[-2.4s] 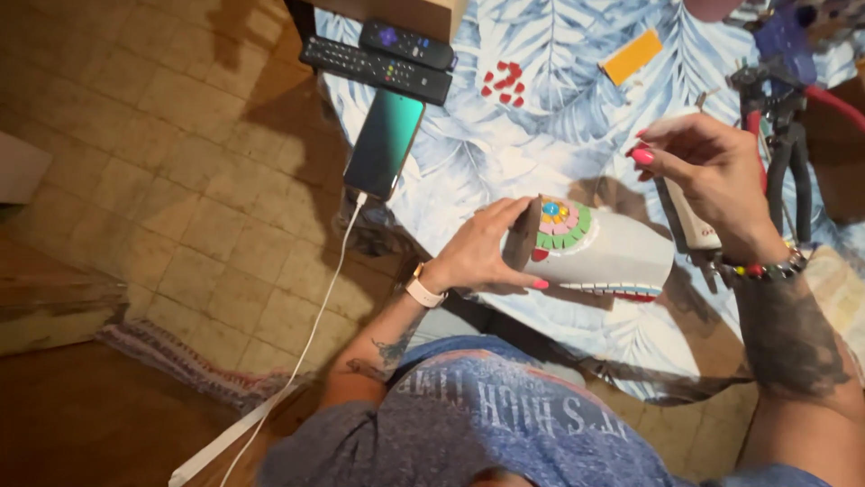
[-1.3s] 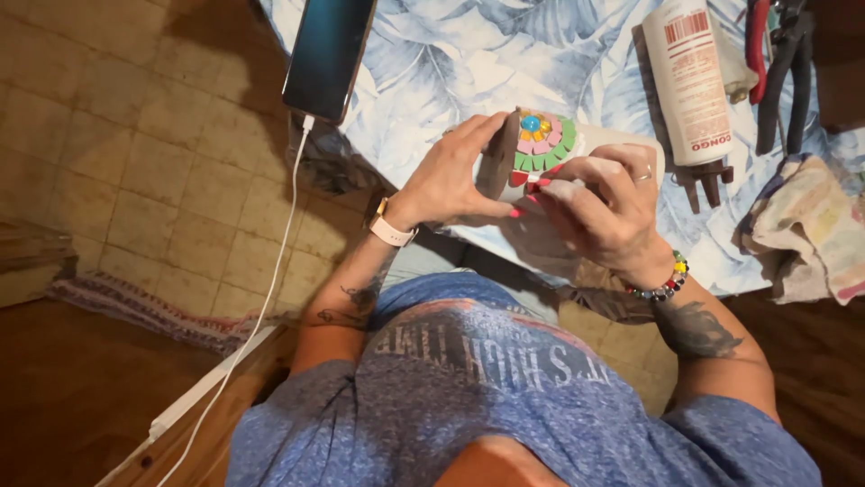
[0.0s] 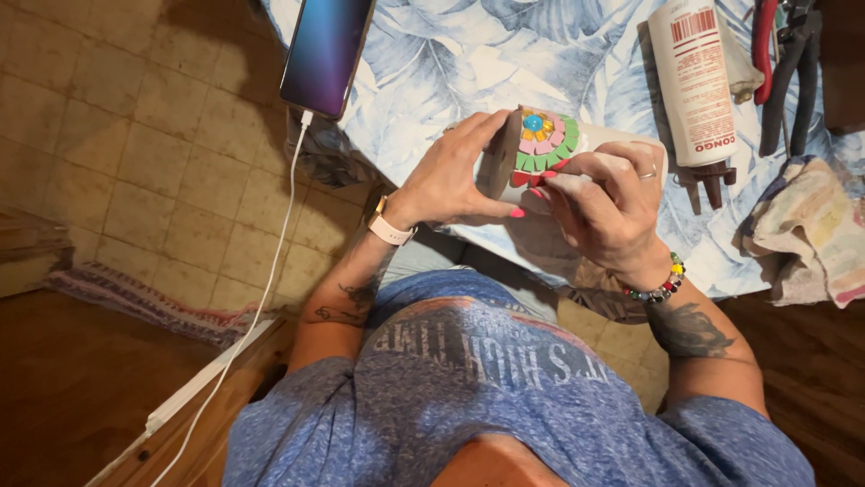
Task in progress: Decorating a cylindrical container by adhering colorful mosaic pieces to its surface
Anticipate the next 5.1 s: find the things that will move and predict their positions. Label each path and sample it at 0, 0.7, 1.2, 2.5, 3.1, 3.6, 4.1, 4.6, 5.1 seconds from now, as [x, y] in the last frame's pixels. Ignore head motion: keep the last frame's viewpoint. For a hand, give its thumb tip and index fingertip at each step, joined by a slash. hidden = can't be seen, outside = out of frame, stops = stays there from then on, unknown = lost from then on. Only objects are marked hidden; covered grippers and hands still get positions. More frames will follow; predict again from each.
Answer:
right hand: [542, 181]/[551, 179] [546, 181]/[551, 179] [540, 185]/[548, 179] [542, 193]/[551, 193] outside unknown

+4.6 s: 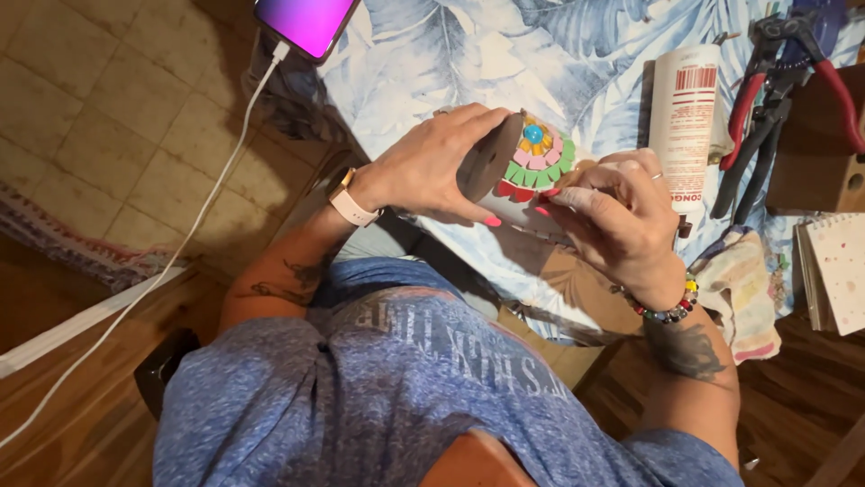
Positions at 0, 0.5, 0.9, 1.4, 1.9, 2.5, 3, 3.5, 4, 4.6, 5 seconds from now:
gray cylindrical pot with mosaic decoration: [543, 180] [544, 180] [544, 180] [545, 180] [544, 180] [546, 181] [546, 182] [546, 182] [565, 190] stops
right hand: [551, 197]/[554, 196] [549, 195]/[563, 197] [547, 201]/[565, 196] [549, 197]/[564, 195] [550, 198]/[563, 196] [559, 214]/[566, 206] [551, 221]/[557, 208] [554, 222]/[560, 209] [698, 125]/[697, 122] outside outside

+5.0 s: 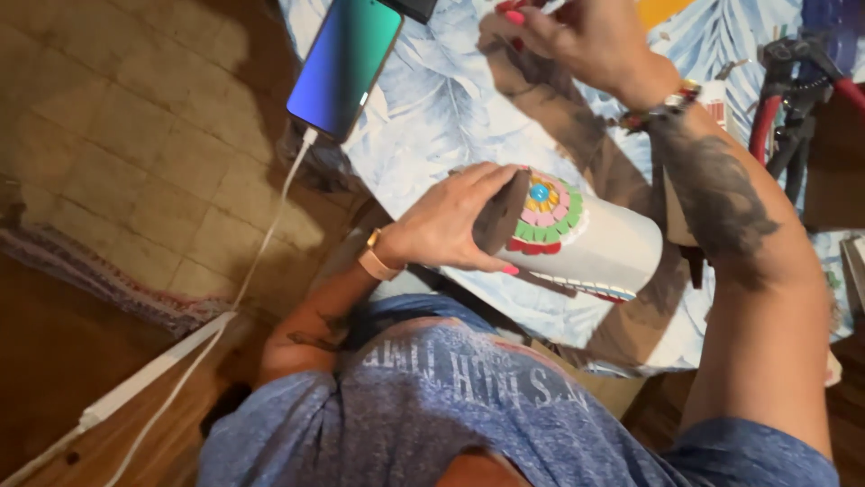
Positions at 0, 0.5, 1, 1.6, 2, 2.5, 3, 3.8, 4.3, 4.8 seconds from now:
gray cylindrical pot with mosaic decoration: [574, 235] [565, 232] [558, 230] stops
red petal-shaped mosaic tile: [506, 8] [611, 246] [573, 238] [568, 244] stops
right hand: [513, 6]/[514, 12] [625, 245]/[625, 239] [587, 240]/[589, 230] [573, 253]/[587, 231] [573, 247]/[589, 230] [575, 248]/[590, 230] [579, 269]/[583, 247] [578, 259]/[581, 248] [572, 250]/[583, 236] [571, 249]/[584, 236]

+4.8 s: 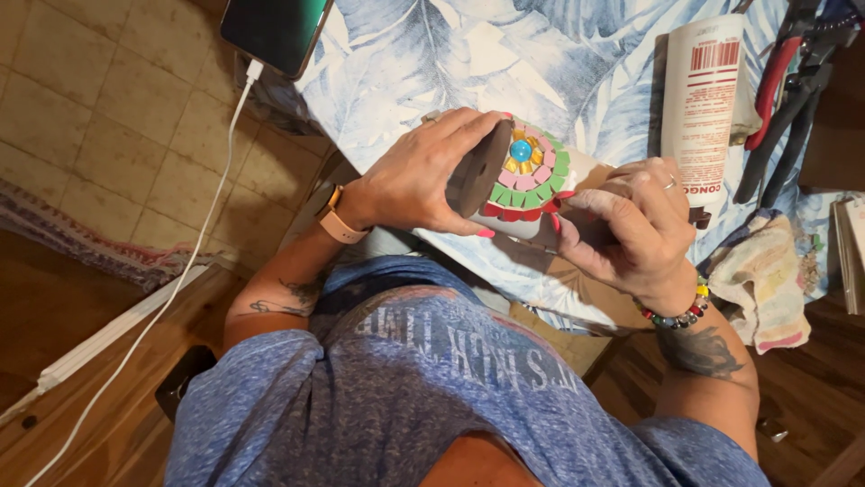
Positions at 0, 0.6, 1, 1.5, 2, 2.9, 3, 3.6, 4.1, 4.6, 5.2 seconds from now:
gray cylindrical pot with mosaic decoration: [541, 187] [540, 187] [542, 188] [541, 189] [541, 189] [566, 210] [567, 215] [543, 203] [539, 204] stops
red petal-shaped mosaic tile: [510, 215] [509, 214] [510, 215] [510, 217] [510, 215] [506, 219] [505, 223] [498, 225] stops
red petal-shaped mosaic tile: [531, 215] [530, 214] [531, 214] [532, 215] [532, 215] [526, 219] [526, 223] [517, 225] stops
red petal-shaped mosaic tile: [551, 206] [551, 205] [552, 204] [551, 206] [551, 205] [547, 210] [545, 215] [537, 218] stops
red petal-shaped mosaic tile: hidden hidden hidden hidden hidden hidden hidden [590, 212] [579, 210] [569, 206] [565, 204]
right hand: [558, 216]/[572, 201] [558, 216]/[573, 202] [593, 225]/[601, 202] [560, 236]/[569, 221] [589, 224]/[585, 215] [571, 32]/[568, 18] [613, 67]/[616, 61] [603, 218]/[608, 201] [589, 232]/[601, 196] [577, 223]/[587, 200] [570, 222]/[586, 198]

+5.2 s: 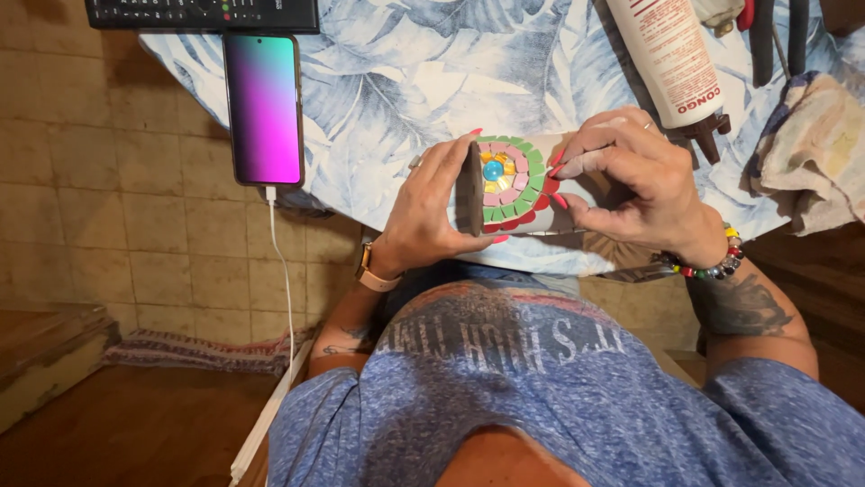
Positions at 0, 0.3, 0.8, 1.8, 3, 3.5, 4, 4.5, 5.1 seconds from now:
gray cylindrical pot with mosaic decoration: [532, 184] [533, 184] [535, 185] [539, 185] [613, 194] [541, 175] [519, 189] [502, 183] [501, 190]
red petal-shaped mosaic tile: [510, 225] [510, 225] [511, 226] [512, 225] [660, 190] [506, 140] [484, 165] [489, 203] [474, 192]
red petal-shaped mosaic tile: [527, 216] [527, 217] [529, 218] [531, 217] [673, 198] [526, 150] [501, 177] [505, 211] [493, 202]
red petal-shaped mosaic tile: [542, 203] [542, 203] [544, 203] [544, 202] [686, 199] [547, 155] [522, 182] [518, 193] [514, 203]
red petal-shaped mosaic tile: [550, 185] [551, 186] [554, 188] [554, 186] hidden [570, 153] [543, 181] [539, 190] [534, 199]
left hand: [508, 238]/[476, 132] [507, 239]/[476, 132] [508, 238]/[477, 134] [511, 237]/[481, 135] [559, 259]/[500, 53] [487, 184]/[508, 145] [490, 204]/[491, 156] [500, 228]/[487, 206] [480, 223]/[479, 175]
right hand: [561, 199]/[567, 171] [562, 198]/[567, 174] [563, 199]/[567, 175] [584, 194]/[570, 173] [600, 295]/[686, 169] [526, 297]/[620, 186] [625, 270]/[643, 199] [512, 256]/[546, 239] [542, 258]/[576, 237]

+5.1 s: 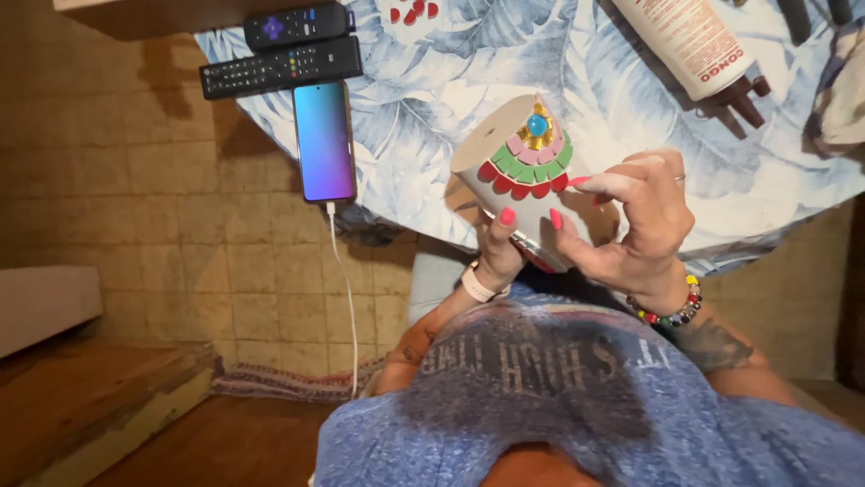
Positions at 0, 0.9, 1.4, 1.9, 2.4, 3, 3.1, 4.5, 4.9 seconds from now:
red petal-shaped mosaic tile: [501, 184] [519, 178] [519, 176] [521, 176] [518, 172] [508, 172] stops
red petal-shaped mosaic tile: [520, 191] [536, 185] [536, 184] [537, 185] [535, 182] [525, 182] stops
left hand: [509, 210]/[506, 169] [526, 202]/[515, 155] [528, 203]/[513, 151] [527, 205]/[513, 153] [524, 201]/[510, 155] [512, 198]/[511, 153] stops
right hand: [550, 212]/[579, 189] [533, 204]/[555, 191] [533, 203]/[555, 192] [532, 201]/[554, 192] [535, 211]/[563, 189] [542, 203]/[562, 186] stops

